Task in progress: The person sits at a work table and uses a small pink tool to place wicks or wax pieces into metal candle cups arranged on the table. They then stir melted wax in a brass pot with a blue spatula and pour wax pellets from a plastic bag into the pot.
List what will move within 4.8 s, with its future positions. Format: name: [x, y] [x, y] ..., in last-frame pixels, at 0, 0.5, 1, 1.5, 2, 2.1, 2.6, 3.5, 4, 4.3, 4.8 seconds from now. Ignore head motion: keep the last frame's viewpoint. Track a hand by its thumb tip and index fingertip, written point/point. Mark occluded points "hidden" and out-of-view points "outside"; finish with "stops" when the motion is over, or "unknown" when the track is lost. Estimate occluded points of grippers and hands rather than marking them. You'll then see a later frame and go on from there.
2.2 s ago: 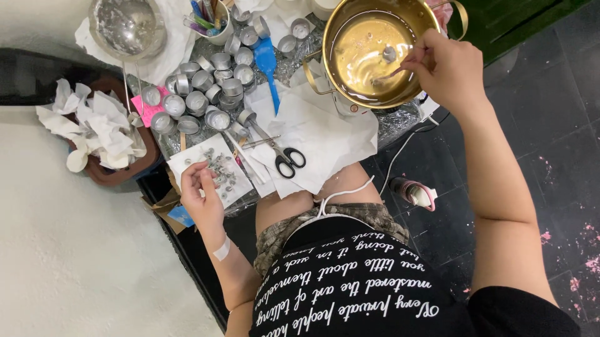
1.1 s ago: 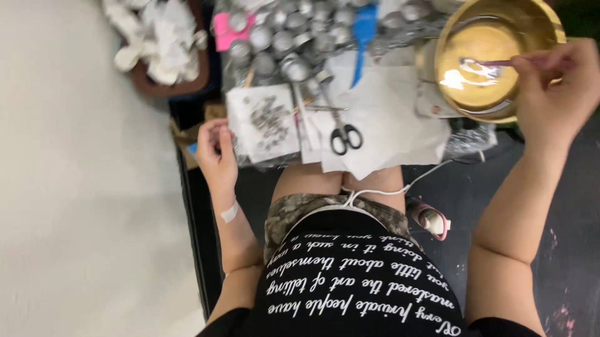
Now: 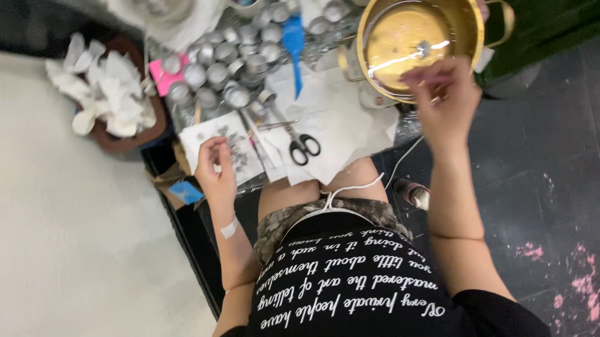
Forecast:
pink tweezers: [427, 82] [459, 59] [452, 58] [457, 51] [451, 58] [451, 60] [462, 53] [460, 70] [468, 64] [463, 70] [468, 65]
small metal wick tab: [424, 48] [426, 62] [425, 64] [426, 57] [423, 67] [425, 69] [432, 60] [443, 76] [443, 69] [444, 71] [432, 75]
left hand: [225, 146]/[225, 141] [230, 142]/[229, 138] [230, 141]/[229, 137] [228, 141]/[227, 137] [228, 141]/[228, 137] [228, 141]/[228, 137] [228, 141]/[227, 137] [351, 87]/[340, 76] [344, 82]/[338, 79] stops
right hand: [412, 75]/[431, 73] [454, 62]/[469, 56] [448, 60]/[463, 53] [461, 58]/[474, 54] [446, 62]/[458, 55] [446, 61]/[457, 55] [458, 56]/[472, 53] [445, 73]/[454, 68] [460, 71]/[471, 63] [459, 68]/[471, 66] [463, 69]/[479, 62]

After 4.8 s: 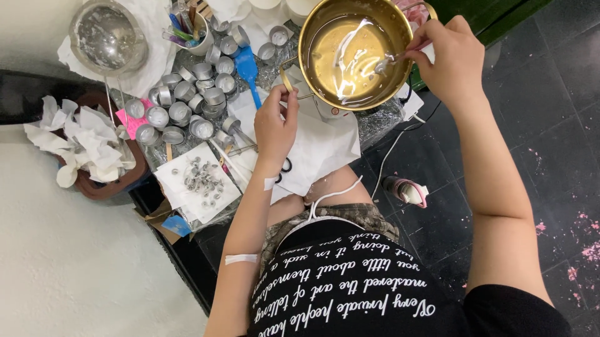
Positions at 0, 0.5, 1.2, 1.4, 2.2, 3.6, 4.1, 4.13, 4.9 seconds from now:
pink tweezers: [412, 50] [391, 57] [379, 49] [379, 50] [389, 49] [387, 69] [390, 60] stops
small metal wick tab: [381, 66] [365, 65] [364, 63] [360, 70] [362, 72] [368, 77] [363, 84] [364, 83] [372, 79]
right hand: [409, 54]/[421, 45] [394, 57]/[399, 49] [382, 45]/[385, 40] [380, 46]/[392, 34] [382, 54]/[396, 46] [385, 63]/[395, 57] [384, 63]/[403, 45] [384, 62]/[403, 45] [387, 66]/[397, 55]

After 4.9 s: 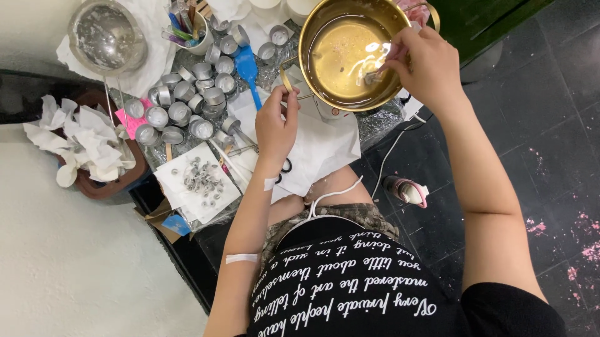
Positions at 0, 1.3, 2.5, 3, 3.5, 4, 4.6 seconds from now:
pink tweezers: [392, 60] [380, 46] [409, 32] [285, 91] [243, 148] [373, 67] [373, 61]
small metal wick tab: [371, 78] [361, 67] [380, 53] [258, 107] hidden hidden hidden
small metal wick tab: hidden hidden [363, 62] [363, 62] [363, 62] [354, 72] [350, 69]
left hand: [294, 94]/[295, 93] [293, 94]/[294, 94] [218, 172]/[217, 169] [169, 209]/[166, 207] [167, 206]/[165, 205] [195, 178]/[192, 176] [199, 180]/[196, 177]
right hand: [387, 64]/[397, 53] [379, 45]/[392, 34] [418, 31]/[429, 32] [283, 91]/[304, 95] [252, 144]/[255, 142] [386, 69]/[391, 66] [379, 60]/[389, 58]

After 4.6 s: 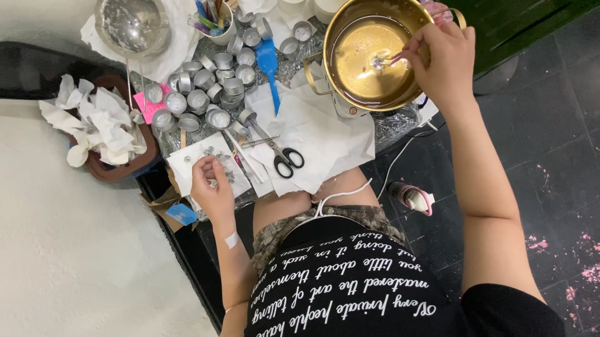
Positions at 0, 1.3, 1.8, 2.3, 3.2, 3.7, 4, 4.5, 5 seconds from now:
pink tweezers: [403, 56] [403, 58] [407, 53] [417, 45] [417, 41] [407, 51] [393, 58] [408, 48] [410, 52]
small metal wick tab: [378, 63] [381, 65] [388, 61] [393, 52] [389, 40] [386, 52] [372, 64] [385, 50] [391, 50]
left hand: [216, 161]/[213, 158] [217, 163]/[214, 159] [220, 163]/[216, 159] [219, 162]/[217, 159] [221, 160]/[217, 157] [221, 161]/[218, 158] [220, 162]/[217, 158] [240, 158]/[237, 154] [380, 161]/[388, 135]
right hand: [409, 56]/[420, 54] [407, 58]/[413, 59] [415, 56]/[424, 53] [422, 52]/[435, 56] [425, 42]/[450, 55] [416, 50]/[438, 62] [399, 58]/[417, 66] [412, 54]/[434, 66] [420, 52]/[445, 72]

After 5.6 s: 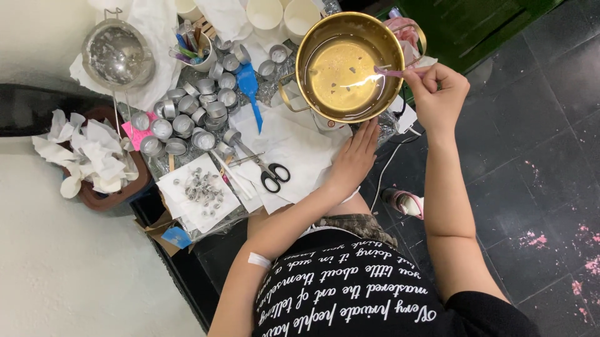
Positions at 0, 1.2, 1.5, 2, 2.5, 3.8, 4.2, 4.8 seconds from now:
pink tweezers: [397, 74] [403, 71] [388, 66] [203, 177] [209, 170] [310, 131] [249, 161] [205, 170]
black-handled scissors: [266, 170] [266, 170] [266, 170] [266, 170] hidden [242, 186] [203, 189] [203, 189]
small metal wick tab: [378, 69] [384, 72] [363, 66] [187, 190] hidden hidden hidden hidden
left hand: [372, 156]/[375, 125] [345, 186]/[343, 164] [239, 214]/[231, 205] [190, 238]/[181, 235] [203, 231]/[192, 227] [276, 180]/[247, 155] [242, 198]/[228, 193] [201, 214]/[190, 212]
right hand: [408, 71]/[432, 93] [413, 66]/[437, 89] [396, 66]/[417, 90] [205, 172]/[228, 171] [213, 168]/[224, 168] [316, 130]/[316, 129] [252, 160]/[254, 156] [211, 170]/[209, 169]

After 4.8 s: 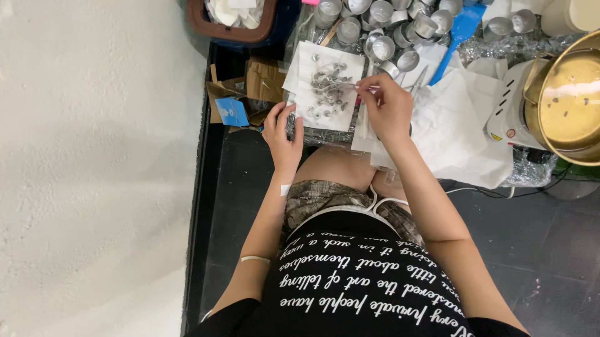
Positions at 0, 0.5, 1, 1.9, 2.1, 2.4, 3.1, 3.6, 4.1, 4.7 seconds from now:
pink tweezers: [358, 87] [344, 101] [347, 94] [354, 80] [353, 77] [350, 74] [339, 101] [343, 96] [370, 87] [347, 106]
right hand: [361, 91]/[364, 88] [353, 102]/[352, 100] [349, 93]/[357, 92] [351, 77]/[360, 77] [351, 75]/[361, 77] [350, 73]/[360, 73] [345, 103]/[341, 98] [349, 97]/[349, 93] [374, 90]/[376, 88] [351, 105]/[349, 101]

